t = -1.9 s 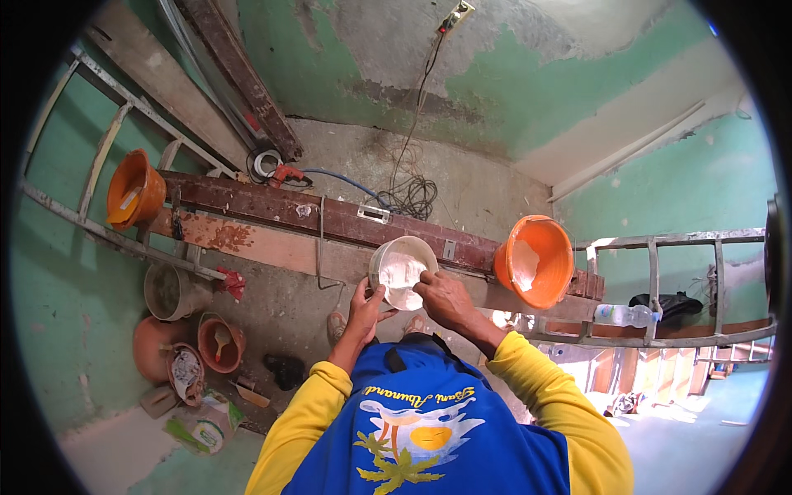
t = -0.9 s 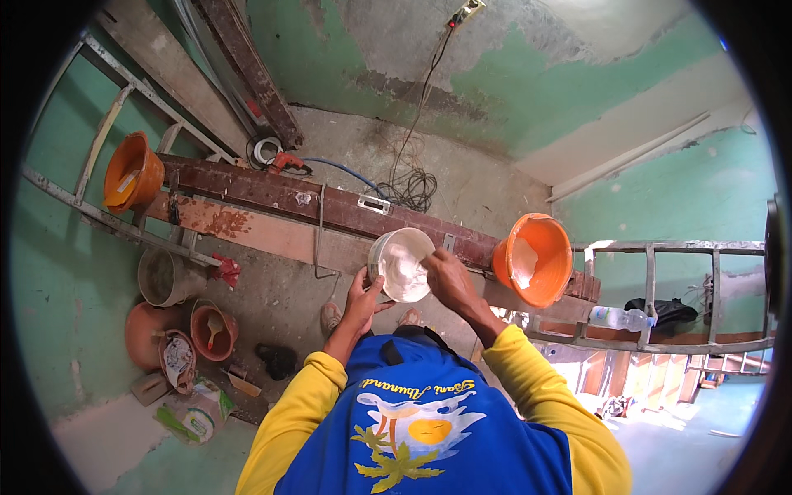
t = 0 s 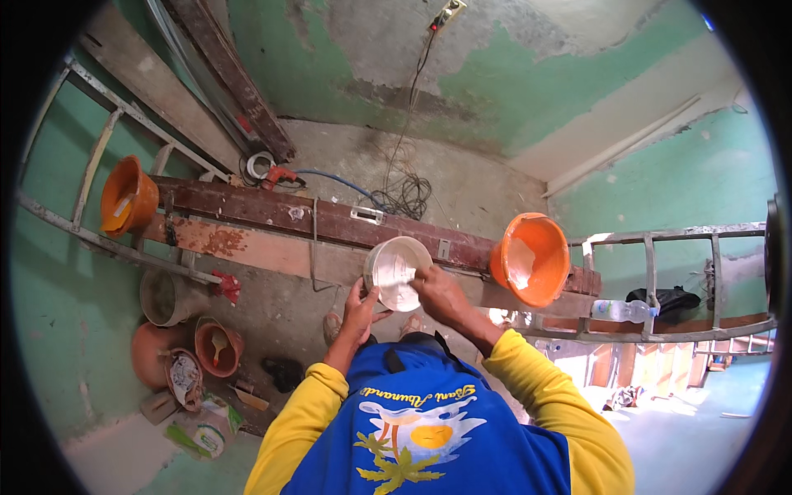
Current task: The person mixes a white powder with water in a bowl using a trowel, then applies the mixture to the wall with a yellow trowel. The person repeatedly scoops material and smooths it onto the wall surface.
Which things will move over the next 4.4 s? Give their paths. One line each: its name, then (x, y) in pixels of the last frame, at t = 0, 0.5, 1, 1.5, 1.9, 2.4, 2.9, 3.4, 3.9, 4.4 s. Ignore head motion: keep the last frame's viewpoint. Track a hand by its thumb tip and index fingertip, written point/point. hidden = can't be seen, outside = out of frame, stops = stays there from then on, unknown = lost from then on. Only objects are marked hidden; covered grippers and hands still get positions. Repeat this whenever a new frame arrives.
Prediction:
wooden-handled metal putty knife: (412, 278) (421, 246) (444, 219) (404, 287) (419, 262) (420, 258) (408, 288) (410, 278) stops
right hand: (419, 286)/(417, 282) (432, 258)/(427, 251) (448, 247)/(433, 240) (416, 293)/(412, 285) (423, 284)/(419, 276) (427, 275)/(424, 270) (419, 292)/(418, 286) (421, 286)/(419, 283) stops

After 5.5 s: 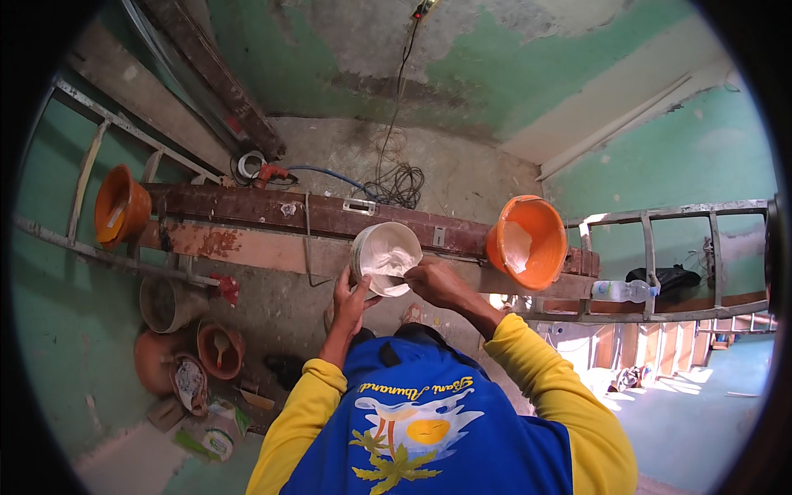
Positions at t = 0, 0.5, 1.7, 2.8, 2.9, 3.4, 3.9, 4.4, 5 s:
wooden-handled metal putty knife: (401, 276) (406, 268) (403, 263) (403, 272) (407, 265) (409, 258) (415, 266) (411, 251) (395, 278)
right hand: (416, 279)/(411, 273) (416, 275)/(412, 271) (412, 275)/(408, 271) (417, 274)/(412, 270) (418, 272)/(414, 268) (420, 265)/(412, 259) (418, 271)/(415, 264) (417, 261)/(409, 257) (409, 280)/(411, 279)

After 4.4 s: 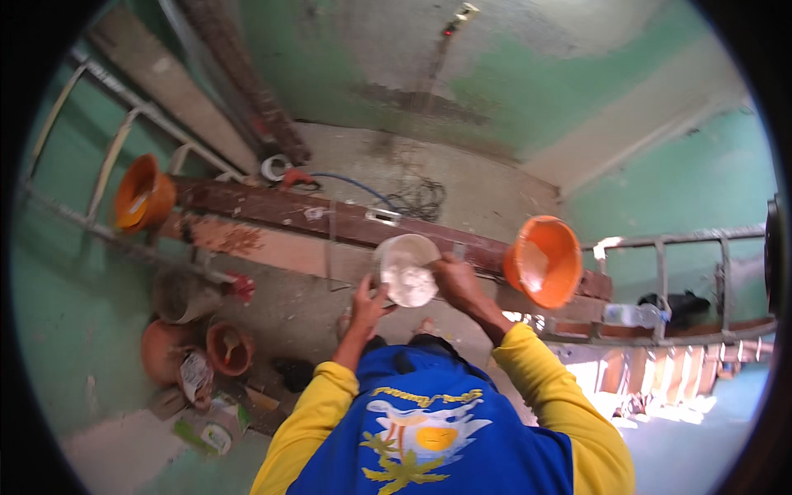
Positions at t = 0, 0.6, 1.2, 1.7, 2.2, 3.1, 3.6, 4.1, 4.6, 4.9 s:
white plastic mixing bowl: (407, 270) (406, 270) (403, 275) hidden hidden (404, 262) (398, 275) (382, 271) (311, 266) (250, 217)
wooden-handled metal putty knife: (431, 264) (414, 289) (429, 296) hidden hidden (405, 267) (233, 221) stops
orange bucket of white powder: (543, 261) (543, 261) (543, 261) (543, 261) (543, 261) (543, 261) (540, 264) (588, 267) (595, 276) (587, 261)
left hand: (389, 283)/(382, 274) (391, 284)/(379, 275) (389, 287)/(377, 278) (389, 273)/(381, 248) (364, 250)/(348, 227) (379, 276)/(372, 262) (353, 288)/(351, 276) (335, 301)/(336, 290) (293, 301)/(291, 290) (243, 249)/(244, 240)
right hand: (435, 274)/(428, 270) (427, 292)/(428, 292) (435, 290)/(437, 293) (427, 271)/(427, 271) (433, 266)/(428, 266) (414, 288)/(411, 282) (556, 291)/(560, 293) (582, 298)/(580, 299) (602, 304)/(589, 306) (526, 333)/(525, 329)

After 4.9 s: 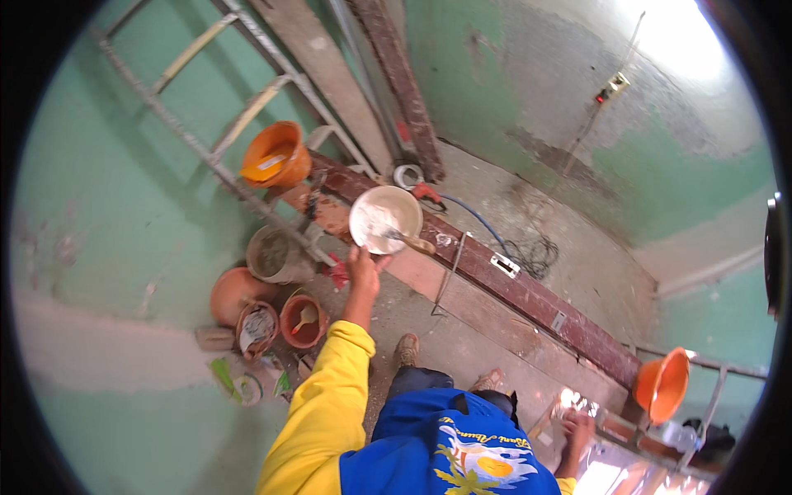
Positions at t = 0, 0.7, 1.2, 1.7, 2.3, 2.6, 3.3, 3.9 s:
white plastic mixing bowl: (386, 220) (355, 204) (355, 207) (316, 155) stops
yellow plastic spreader with label: (265, 166) (265, 166) (265, 166) (265, 166) (265, 166) (265, 166) (272, 161) (235, 146)
left hand: (365, 245)/(368, 236) (332, 224)/(332, 227) (328, 227)/(332, 232) (256, 179)/(254, 186) (283, 178)/(273, 185) (296, 219)/(295, 225) (262, 175)/(254, 187) (235, 161)/(230, 170)
right hand: (579, 418)/(580, 413) (635, 419)/(638, 415) (734, 351)/(732, 352) (580, 88)/(578, 92) (448, 71)/(449, 74) (410, 94)/(408, 93) (318, 162)/(320, 164) (288, 149)/(292, 165)

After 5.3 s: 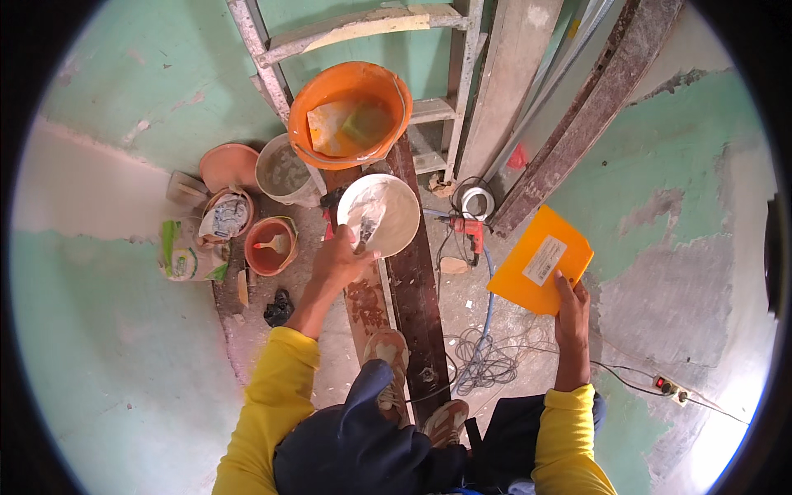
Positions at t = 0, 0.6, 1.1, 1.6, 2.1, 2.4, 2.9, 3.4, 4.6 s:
wooden-handled metal putty knife: (361, 239) (364, 234) (374, 231) (386, 226) (370, 226) (368, 246) (354, 232) (387, 227) (360, 249)
yellow plastic spreader with label: (542, 261) (517, 260) (513, 263) (515, 263) (432, 271) (425, 256) (466, 243) (478, 261) (453, 230)
left hand: (370, 249)/(348, 235) (351, 234)/(348, 229) (364, 230)/(363, 225) (369, 225)/(370, 224) (352, 247)/(358, 235) (353, 266)/(356, 247) (345, 241)/(352, 240) (386, 226)/(387, 232) (343, 263)/(348, 248)
right hand: (561, 274)/(554, 269) (537, 276)/(530, 269) (534, 279)/(531, 265) (536, 279)/(532, 263) (462, 272)/(451, 258) (454, 259)/(437, 246) (493, 250)/(474, 236) (503, 268)/(487, 256) (478, 236)/(459, 219)

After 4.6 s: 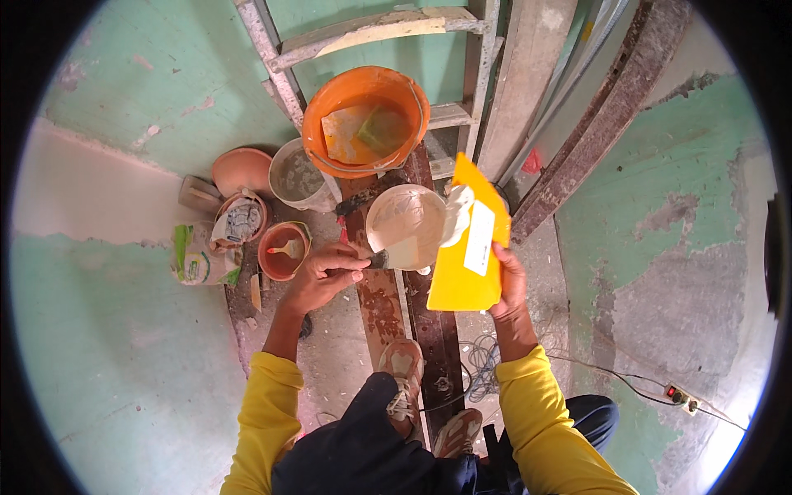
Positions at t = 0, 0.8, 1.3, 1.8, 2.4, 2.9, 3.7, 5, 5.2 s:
white plastic mixing bowl: (407, 226) (367, 236) (367, 233) hidden hidden hidden hidden hidden hidden
wooden-handled metal putty knife: (377, 260) (311, 244) (312, 246) (299, 252) hidden hidden hidden hidden hidden
yellow plastic spreader with label: (471, 240) (538, 231) (543, 230) (565, 233) hidden hidden hidden hidden hidden
left hand: (360, 273)/(364, 258) (349, 264)/(336, 258) (346, 260)/(338, 257) (328, 262)/(322, 260) (268, 469)/(265, 448) (80, 168)/(96, 168) unknown
right hand: (496, 247)/(478, 229) (561, 246)/(545, 226) (566, 248)/(551, 227) (590, 252)/(572, 231) unknown

